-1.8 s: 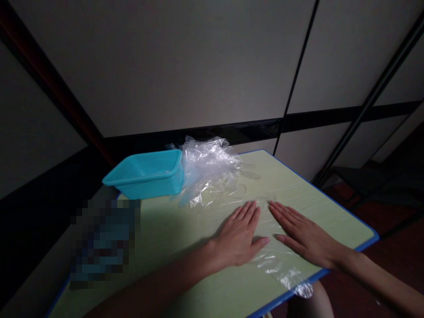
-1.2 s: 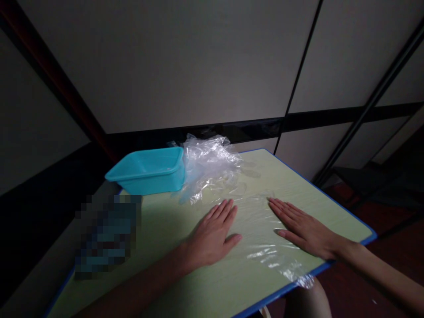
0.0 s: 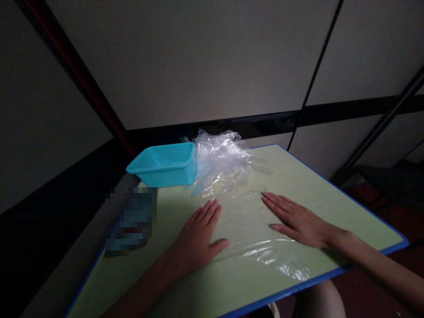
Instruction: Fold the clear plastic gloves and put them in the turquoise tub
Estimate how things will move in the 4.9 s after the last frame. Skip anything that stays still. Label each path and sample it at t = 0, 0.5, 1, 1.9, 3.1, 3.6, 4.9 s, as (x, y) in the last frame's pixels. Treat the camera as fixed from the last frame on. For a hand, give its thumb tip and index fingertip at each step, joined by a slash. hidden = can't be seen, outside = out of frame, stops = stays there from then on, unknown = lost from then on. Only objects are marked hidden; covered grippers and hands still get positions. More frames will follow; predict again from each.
left hand: (226, 242)/(223, 209) (240, 243)/(235, 205) (282, 251)/(273, 212) (243, 243)/(240, 211) (233, 255)/(229, 217) (232, 268)/(228, 221) (231, 224)/(222, 202)

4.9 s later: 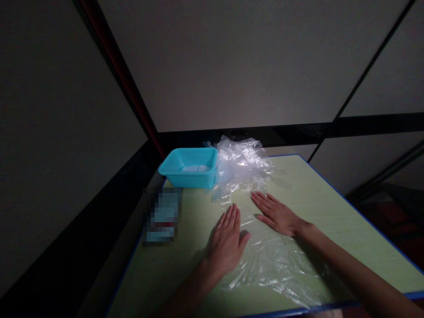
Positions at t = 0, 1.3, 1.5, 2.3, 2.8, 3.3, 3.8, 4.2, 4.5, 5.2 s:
left hand: (249, 234)/(240, 211) (249, 240)/(242, 212) (286, 243)/(277, 216) (245, 253)/(242, 222) (239, 257)/(238, 225) (230, 261)/(232, 228) (235, 260)/(234, 225) (272, 257)/(267, 224) (252, 257)/(253, 226) unknown

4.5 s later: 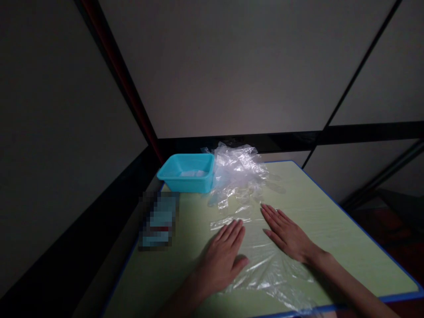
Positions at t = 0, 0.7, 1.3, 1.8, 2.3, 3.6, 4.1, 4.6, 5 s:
clear plastic glove: (258, 254) (258, 254) (260, 252) (259, 251) (253, 253) (252, 247) (250, 246) (249, 245) (250, 249)
right hand: (266, 233)/(261, 210) (251, 222)/(244, 204) (254, 219)/(247, 202) (254, 219)/(247, 203) (254, 219)/(247, 202) (254, 206)/(245, 205) (249, 198)/(244, 191) (252, 202)/(242, 189) (263, 210)/(253, 192)

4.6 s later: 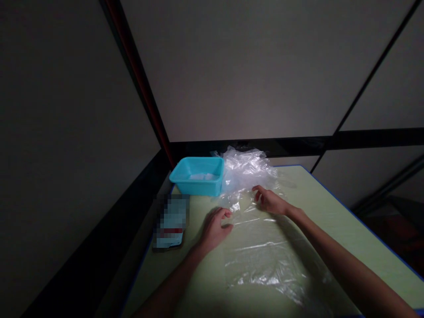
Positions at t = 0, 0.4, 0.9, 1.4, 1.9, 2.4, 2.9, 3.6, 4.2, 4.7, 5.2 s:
clear plastic glove: (261, 249) (263, 253) (266, 256) (267, 255) (267, 253) (264, 253) (260, 245) (260, 245) (264, 251) stops
left hand: (227, 225)/(231, 217) (231, 226)/(234, 216) (246, 241)/(247, 218) (255, 255)/(250, 223) (256, 251)/(254, 223) (235, 250)/(238, 223) (233, 241)/(235, 217) (221, 241)/(218, 219) (296, 285)/(287, 247) (291, 289)/(287, 254) (230, 270)/(236, 242)
right hand: (262, 206)/(252, 193) (274, 214)/(264, 195) (280, 243)/(262, 222) (268, 263)/(258, 225) (263, 258)/(257, 222) (263, 257)/(256, 222) (260, 247)/(257, 215) (273, 239)/(270, 210) (292, 293)/(294, 252) (292, 301)/(293, 254) unknown

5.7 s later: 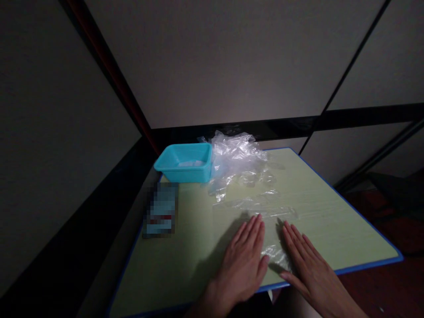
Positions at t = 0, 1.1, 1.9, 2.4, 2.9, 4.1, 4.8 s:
clear plastic glove: (253, 230) (249, 227) (244, 227) (245, 228) (249, 232) (247, 228) (251, 229)
left hand: (266, 256)/(265, 225) (237, 248)/(242, 222) (213, 246)/(214, 220) (240, 264)/(248, 232) (250, 276)/(259, 244) (246, 271)/(256, 243) (250, 279)/(260, 250)
right hand: (280, 271)/(283, 232) (267, 272)/(271, 231) (273, 271)/(273, 229) (296, 292)/(278, 256) (293, 269)/(283, 262) (270, 218)/(266, 216) (281, 274)/(271, 235)

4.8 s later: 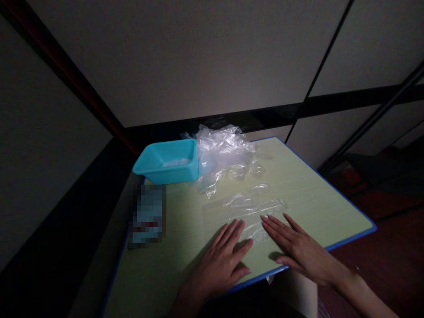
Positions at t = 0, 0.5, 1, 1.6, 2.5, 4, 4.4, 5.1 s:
clear plastic glove: (244, 223) (243, 222) (242, 221) (241, 221) (243, 221) (245, 232) (250, 240) (253, 237)
left hand: (246, 272)/(254, 243) (272, 269)/(266, 228) (242, 276)/(244, 236) (239, 234)/(230, 206) (214, 232)/(207, 209) (245, 262)/(248, 243) (270, 283)/(270, 259) (228, 218)/(231, 204)
right hand: (275, 262)/(263, 227) (264, 252)/(257, 215) (263, 250)/(258, 214) (243, 235)/(240, 201) (242, 233)/(238, 202) (246, 215)/(239, 193) (233, 234)/(220, 208) (259, 200)/(251, 187)

